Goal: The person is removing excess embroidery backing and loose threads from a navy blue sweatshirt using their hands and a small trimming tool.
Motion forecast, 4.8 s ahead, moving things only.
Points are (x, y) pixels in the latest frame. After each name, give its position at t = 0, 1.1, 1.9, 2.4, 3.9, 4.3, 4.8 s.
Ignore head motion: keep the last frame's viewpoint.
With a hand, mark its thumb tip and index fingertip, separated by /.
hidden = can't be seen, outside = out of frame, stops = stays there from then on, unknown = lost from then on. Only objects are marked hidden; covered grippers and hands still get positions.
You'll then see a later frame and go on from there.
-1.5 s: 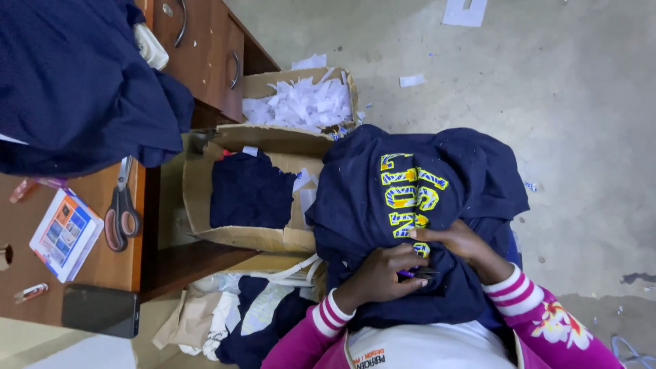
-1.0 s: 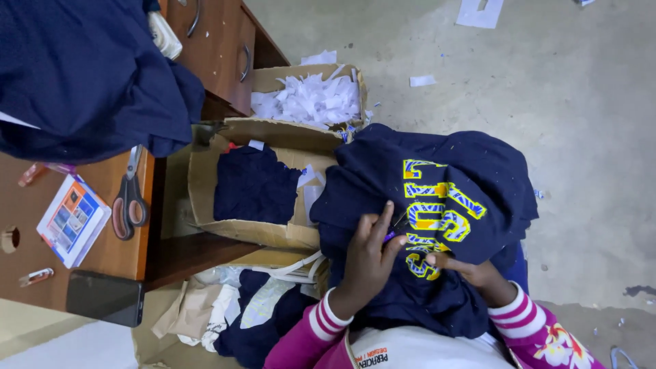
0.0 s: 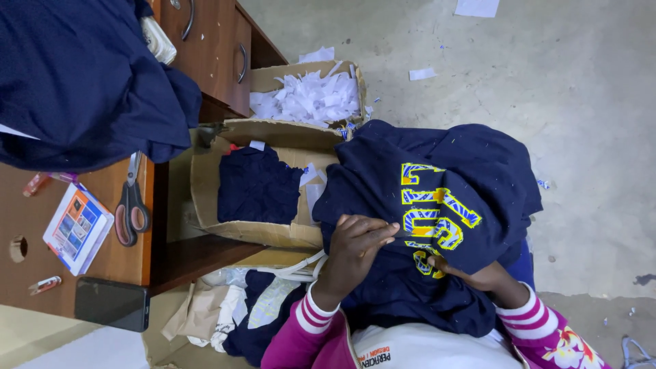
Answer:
purple thread snips: (392, 237) (392, 229) (396, 228) (399, 228) (387, 215) (422, 250) (403, 225)
left hand: (385, 228)/(396, 215) (394, 233)/(397, 214) (394, 232)/(401, 217) (396, 232)/(404, 222) (391, 225)/(395, 208) (423, 258)/(430, 242) (405, 232)/(407, 217)
right hand: (436, 267)/(432, 249) (461, 263)/(452, 243) (484, 263)/(470, 235) (499, 260)/(479, 228) (530, 213)/(483, 176) (531, 191)/(485, 180) (525, 210)/(513, 172)

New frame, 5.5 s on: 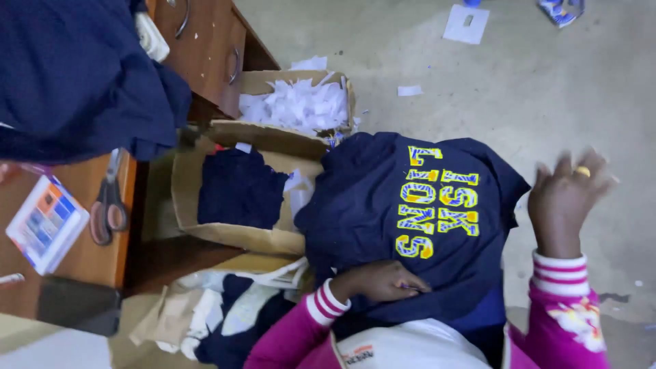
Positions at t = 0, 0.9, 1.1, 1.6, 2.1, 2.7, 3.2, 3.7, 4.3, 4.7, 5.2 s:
navy sweatshirt with ISK LIONS lettering: (420, 210) (425, 212) (424, 214) (425, 219) (438, 234) (399, 174) (414, 198) (409, 200) (436, 203) (430, 200) (528, 215)
navy sweatshirt with ISK LIONS lettering: (240, 190) (240, 190) (240, 190) (240, 190) (240, 190) (264, 198) (281, 215) (261, 214) (297, 228) (286, 213) (402, 189)
purple thread snips: (411, 288) (395, 255) (397, 247) (428, 250) (397, 247) hidden hidden (306, 229) (307, 222) (308, 218) (465, 311)
left hand: (413, 298)/(427, 297) (406, 264)/(412, 258) (404, 251)/(411, 237) (442, 259)/(443, 252) (409, 252)/(419, 257) (305, 196)/(305, 194) (289, 208)/(290, 210) (297, 207)/(305, 212) (311, 218)/(306, 220) (294, 208)/(296, 207) (471, 324)/(483, 329)
right hand: (528, 181)/(542, 168) (516, 189)/(518, 194) (512, 189)/(514, 195) (471, 189)/(474, 188) (474, 242)/(477, 216) (374, 238)/(352, 217) (379, 265)/(367, 244) (382, 255)/(364, 237) (402, 265)/(393, 255) (395, 260)/(387, 243) (473, 244)/(452, 238)

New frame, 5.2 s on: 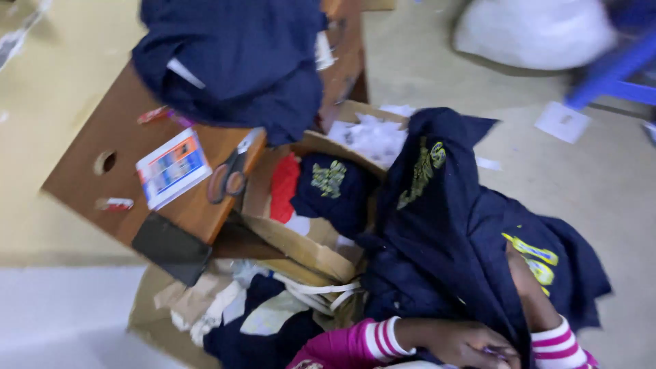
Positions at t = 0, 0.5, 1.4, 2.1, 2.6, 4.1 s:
navy sweatshirt with ISK LIONS lettering: (443, 220) (450, 258) (470, 279) (435, 272) (427, 272) (421, 276)
purple thread snips: (495, 353) (439, 325) (366, 333) (448, 360) (420, 277) (454, 346)
left hand: (502, 367)/outside (463, 349)/(467, 319) (370, 349)/(404, 327) (448, 368)/(472, 356) (427, 282)/(432, 257) outside/(484, 345)
right hand: (497, 290)/(471, 284) (456, 346)/(449, 347) (492, 353)/(491, 302) (477, 289)/(461, 288) (449, 289)/(438, 278) (452, 309)/(443, 303)

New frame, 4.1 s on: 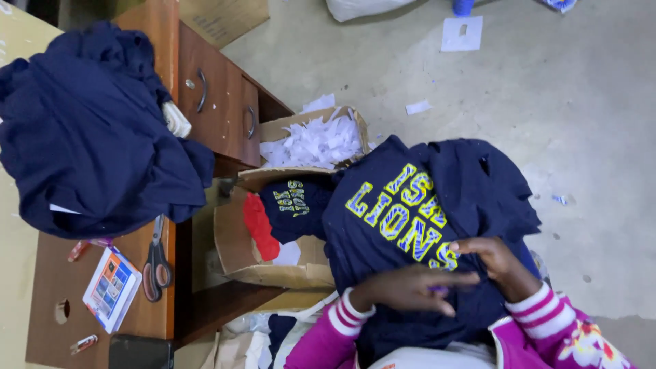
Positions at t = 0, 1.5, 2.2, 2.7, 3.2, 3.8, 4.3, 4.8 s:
purple thread snips: (439, 290) (398, 229) (417, 240) (417, 229) (417, 222) (409, 221) (413, 220) (420, 236)
left hand: (448, 312)/(472, 281) (410, 231)/(409, 212) (421, 242)/(420, 227) (423, 233)/(425, 215) (420, 224)/(426, 212) (417, 221)/(425, 211) (420, 223)/(428, 215) (419, 237)/(427, 222)
right hand: (462, 248)/(453, 244) (466, 249)/(453, 240) (458, 241)/(448, 238) (456, 241)/(453, 234) (455, 246)/(449, 238) (456, 245)/(449, 235) (453, 245)/(447, 233) (450, 232)/(442, 227)

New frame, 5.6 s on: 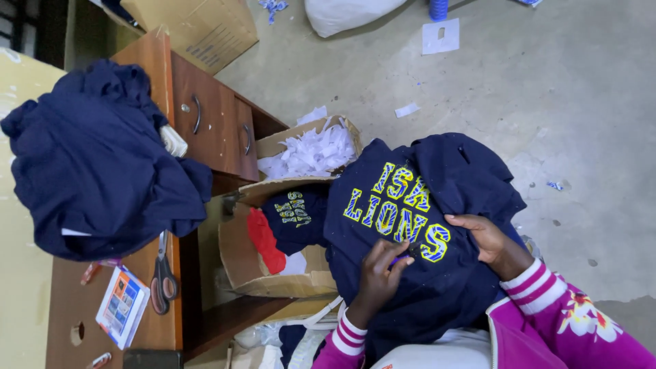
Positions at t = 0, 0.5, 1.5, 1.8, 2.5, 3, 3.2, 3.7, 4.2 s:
navy sweatshirt with ISK LIONS lettering: (412, 220) (408, 223) (414, 231) (423, 235) (415, 232) (418, 231) (412, 231) (411, 226) (403, 221)
purple thread snips: (401, 257) (452, 333) (423, 331) (413, 330) (423, 282) (408, 279) (409, 285) (386, 295) (397, 279)
left hand: (410, 259)/(408, 243) (452, 340)/(465, 330) (429, 339)/(446, 337) (418, 339)/(435, 339) (432, 290)/(425, 251) (417, 288)/(414, 266) (424, 300)/(417, 270) (407, 303)/(389, 271) (409, 282)/(398, 256)
right hand: (451, 221)/(433, 225) (486, 205)/(481, 205) (445, 166)/(429, 183) (472, 205)/(457, 204) (468, 256)/(460, 259) (473, 253)/(462, 250) (463, 247)/(453, 241) (451, 250)/(436, 244) (459, 264)/(443, 244)

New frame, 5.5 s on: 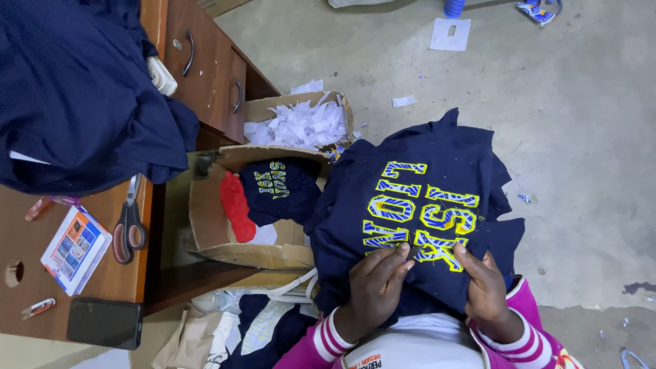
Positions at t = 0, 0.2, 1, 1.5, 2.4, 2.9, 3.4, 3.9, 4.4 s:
purple thread snips: (406, 257) (407, 262) (411, 250) (416, 249) (412, 252) (409, 252) (435, 270) (440, 271) (442, 273)
left hand: (411, 264)/(406, 247) (410, 267)/(410, 244) (405, 259)/(415, 243) (407, 256)/(415, 240) (405, 259)/(414, 239) (409, 259)/(411, 238) (435, 278)/(436, 254) (438, 280)/(439, 255) (440, 284)/(443, 257)
right hand: (458, 265)/(453, 248) (453, 264)/(444, 244) (447, 256)/(433, 254) (445, 254)/(436, 252) (445, 258)/(437, 261) (458, 249)/(440, 242) (472, 244)/(454, 244) stops

